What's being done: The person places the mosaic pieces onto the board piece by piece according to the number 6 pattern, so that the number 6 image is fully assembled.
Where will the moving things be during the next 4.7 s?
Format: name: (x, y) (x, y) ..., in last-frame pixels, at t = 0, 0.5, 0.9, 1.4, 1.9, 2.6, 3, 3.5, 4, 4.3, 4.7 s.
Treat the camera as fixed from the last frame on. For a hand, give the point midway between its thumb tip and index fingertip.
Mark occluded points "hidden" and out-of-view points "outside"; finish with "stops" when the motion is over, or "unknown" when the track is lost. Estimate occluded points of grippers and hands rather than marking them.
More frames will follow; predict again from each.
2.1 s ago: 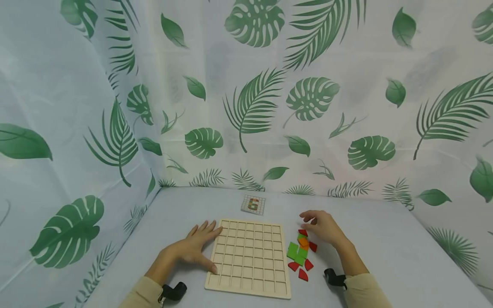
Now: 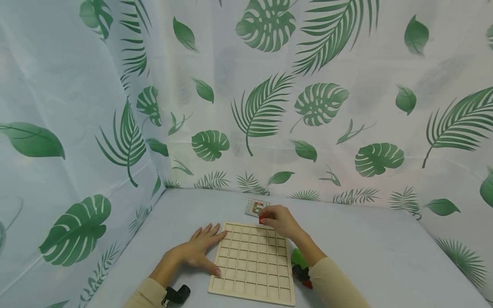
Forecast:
red quarter-circle mosaic piece: (261, 220) (249, 226) (245, 235) stops
right hand: (268, 217) (255, 225) (251, 232) (249, 236) (251, 237) (264, 228) (283, 228) (300, 235) (312, 245) (314, 249) (314, 250)

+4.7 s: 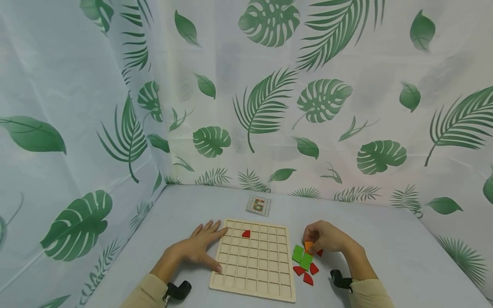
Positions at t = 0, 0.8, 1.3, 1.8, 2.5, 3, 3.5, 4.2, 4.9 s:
orange square mosaic piece: (309, 246) (291, 231) (270, 224) (259, 226) (255, 233) stops
right hand: (315, 247) (298, 230) (276, 221) (264, 224) (262, 230) (262, 232) (262, 235) (278, 227) (295, 236)

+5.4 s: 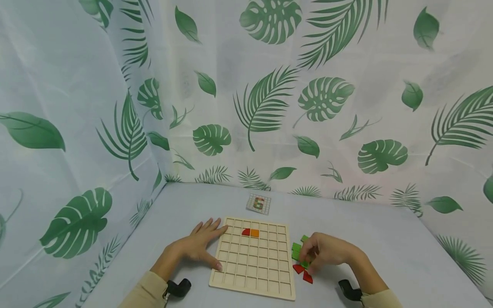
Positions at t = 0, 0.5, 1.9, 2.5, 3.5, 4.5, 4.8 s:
red quarter-circle mosaic piece: (307, 277) (308, 278) (287, 233) (274, 225) (265, 229) (263, 233) (263, 235)
right hand: (312, 266) (315, 277) (293, 238) (279, 226) (270, 229) (269, 234) (270, 235)

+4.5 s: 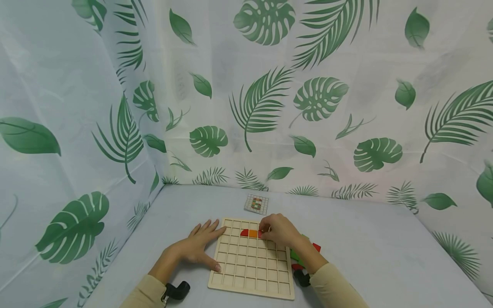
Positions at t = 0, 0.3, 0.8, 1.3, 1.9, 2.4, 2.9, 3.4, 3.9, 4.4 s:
green square mosaic piece: (304, 240) (304, 240) (304, 240) (304, 240) (304, 240) (304, 240) (301, 239) (298, 236) (291, 230) (265, 229)
right hand: (267, 234) (268, 235) (272, 226) (290, 224) (300, 224) (307, 229) (307, 238) (303, 236) (296, 230) (272, 229)

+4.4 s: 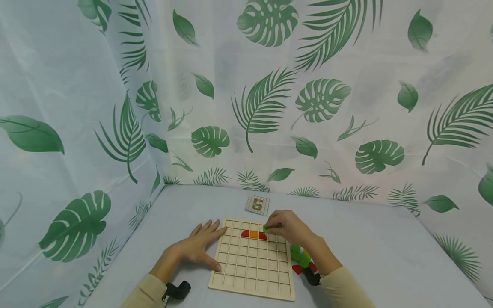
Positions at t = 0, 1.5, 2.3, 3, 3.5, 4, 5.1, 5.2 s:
green square mosaic piece: (266, 229) (244, 241) stops
right hand: (273, 230) (251, 240) (250, 243) (251, 241) (272, 232) (290, 227) (310, 234) (310, 235)

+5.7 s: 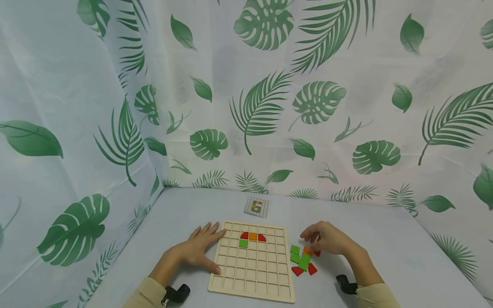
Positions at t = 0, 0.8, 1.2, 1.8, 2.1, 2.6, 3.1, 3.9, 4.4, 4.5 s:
orange square mosaic piece: (307, 251) (307, 251) (307, 251) (304, 245) (294, 234) (270, 231) (252, 235) (243, 248) stops
right hand: (312, 243) (315, 250) (315, 250) (309, 244) (300, 233) (276, 231) (260, 234) (250, 245) (250, 249) (250, 249)

